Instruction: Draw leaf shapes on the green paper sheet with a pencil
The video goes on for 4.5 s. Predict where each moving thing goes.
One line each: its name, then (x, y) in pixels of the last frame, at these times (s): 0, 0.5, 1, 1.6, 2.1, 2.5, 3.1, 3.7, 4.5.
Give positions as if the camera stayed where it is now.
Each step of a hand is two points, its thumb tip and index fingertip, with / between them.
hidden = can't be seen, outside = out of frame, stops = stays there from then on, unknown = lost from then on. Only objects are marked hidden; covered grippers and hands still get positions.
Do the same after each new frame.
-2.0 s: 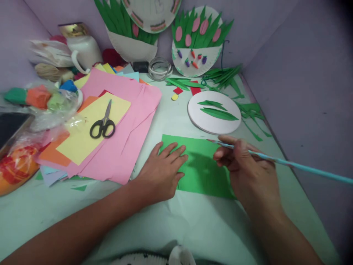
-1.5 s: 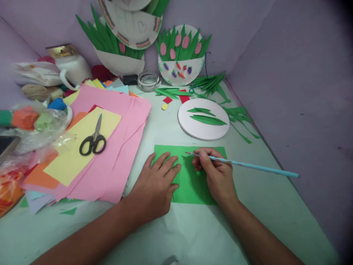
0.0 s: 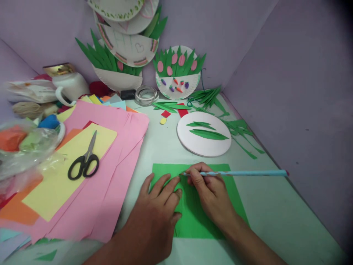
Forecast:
light blue pencil: (234, 173) (233, 174) (234, 175) (233, 175) (233, 175) (233, 175) (235, 180) (235, 190) (243, 207)
left hand: (178, 210)/(184, 194) (178, 211)/(184, 194) (178, 210)/(183, 194) (178, 211)/(182, 196) (177, 211)/(182, 195) (177, 211)/(182, 195) (179, 211)/(182, 194) (178, 212)/(181, 199) (177, 213)/(180, 201)
right hand: (191, 169)/(188, 182) (190, 170)/(186, 184) (189, 170)/(188, 186) (189, 171)/(188, 185) (189, 172)/(190, 188) (190, 173)/(190, 189) (190, 178)/(191, 195) (191, 184)/(190, 197) (192, 196)/(190, 206)

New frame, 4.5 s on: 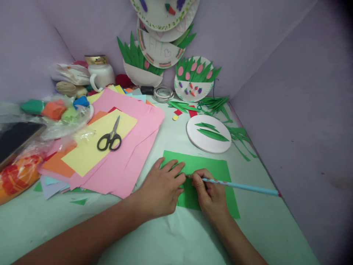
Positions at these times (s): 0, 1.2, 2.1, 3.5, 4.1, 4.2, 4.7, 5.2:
light blue pencil: (234, 185) (239, 205) (246, 236) (235, 206) (235, 203) (235, 202) (234, 197) (235, 200)
left hand: (180, 189)/(184, 181) (181, 186)/(183, 184) (182, 191)/(183, 182) (181, 194)/(184, 182) (181, 194)/(183, 181) (181, 194)/(183, 181) (178, 189)/(183, 182) (182, 181)/(181, 182)
right hand: (195, 175)/(192, 184) (194, 186)/(191, 194) (191, 205)/(188, 213) (187, 186)/(183, 189) (187, 187)/(183, 192) (187, 187)/(183, 192) (188, 188)/(185, 196) (188, 190)/(185, 199)

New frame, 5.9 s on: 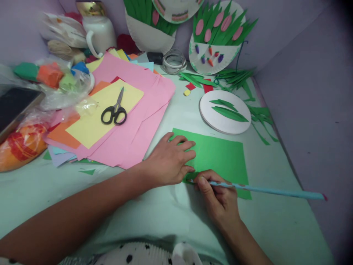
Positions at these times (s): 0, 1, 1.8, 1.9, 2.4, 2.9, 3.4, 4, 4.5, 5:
light blue pencil: (259, 189) (252, 168) (247, 159) (245, 158) (241, 155) (243, 149) (247, 144) (267, 150) (268, 150) (251, 145)
left hand: (192, 168)/(190, 160) (189, 172)/(191, 161) (190, 172)/(197, 152) (188, 170)/(190, 155) (190, 176)/(193, 172) (192, 178)/(192, 174) (193, 176)/(193, 173) (192, 177)/(191, 174) (196, 176)/(196, 162) (184, 165)/(191, 158)
right hand: (200, 178)/(196, 188) (198, 160)/(195, 169) (198, 154)/(193, 162) (198, 153)/(193, 163) (198, 151)/(194, 164) (201, 144)/(195, 155) (204, 137)/(198, 147) (218, 133)/(211, 141) (228, 130)/(215, 137) (211, 136)/(203, 145)

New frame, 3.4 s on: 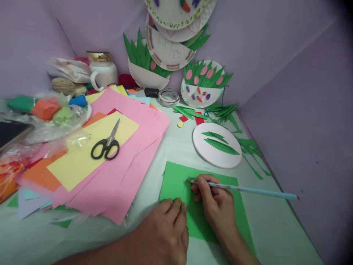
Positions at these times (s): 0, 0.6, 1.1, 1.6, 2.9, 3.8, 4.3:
light blue pencil: (243, 189) (264, 200) (265, 198) (247, 188) (246, 191) (247, 234) (252, 260)
left hand: (190, 226)/(189, 220) (189, 229)/(187, 222) (193, 225)/(192, 204) (179, 209)/(186, 198) (180, 210)/(187, 200) (178, 209)/(192, 217) (189, 225)/(200, 214)
right hand: (199, 176)/(194, 185) (213, 174)/(206, 180) (222, 172)/(211, 176) (206, 175)/(198, 183) (203, 175)/(196, 182) (215, 187)/(207, 182) (225, 217)/(221, 209)

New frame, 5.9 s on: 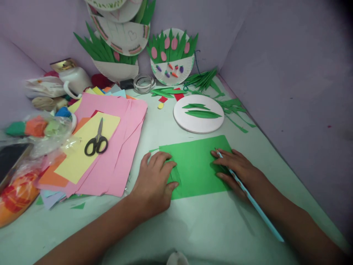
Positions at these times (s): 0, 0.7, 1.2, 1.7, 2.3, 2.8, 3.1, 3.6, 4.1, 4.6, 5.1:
light blue pencil: (249, 196) (221, 197) (220, 197) (212, 187) (221, 197) (220, 198) (220, 198) (220, 197) (221, 197) (218, 209) (236, 205)
left hand: (172, 180)/(175, 166) (173, 181)/(178, 167) (175, 183)/(179, 167) (172, 183)/(181, 167) (175, 182)/(179, 165) (174, 182)/(179, 166) (175, 182)/(179, 165) (179, 183)/(180, 164) (179, 185)/(178, 161) (170, 172)/(171, 152) (176, 185)/(179, 162)
right hand: (219, 173)/(213, 165) (192, 175)/(188, 171) (193, 174)/(188, 171) (193, 172)/(187, 171) (193, 173)/(188, 171) (192, 174)/(187, 171) (192, 173)/(187, 170) (192, 174)/(188, 171) (191, 173)/(185, 172) (190, 189)/(182, 188) (195, 177)/(193, 182)

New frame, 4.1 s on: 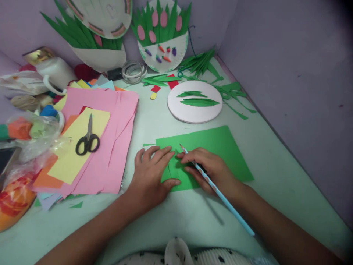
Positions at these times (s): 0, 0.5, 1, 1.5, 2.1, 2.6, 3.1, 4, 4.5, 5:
light blue pencil: (217, 190) (215, 200) (233, 197) (229, 192) (224, 195) (232, 164) (220, 160) (211, 166) (212, 185) (218, 193)
left hand: (176, 179)/(174, 154) (165, 168)/(164, 147) (173, 178)/(175, 155) (173, 176)/(176, 157) (159, 163)/(167, 154) (157, 165)/(164, 162) (183, 192)/(181, 183) (181, 190)/(181, 184) (158, 169)/(158, 156) (170, 166)/(167, 153)
right hand: (187, 167)/(181, 166) (187, 182)/(179, 182) (191, 171)/(188, 176) (193, 161)/(189, 164) (192, 163)/(187, 166) (180, 162)/(175, 164) (179, 161)/(173, 165) (181, 160)/(175, 160) (180, 160)/(181, 159) (181, 160)/(181, 159)

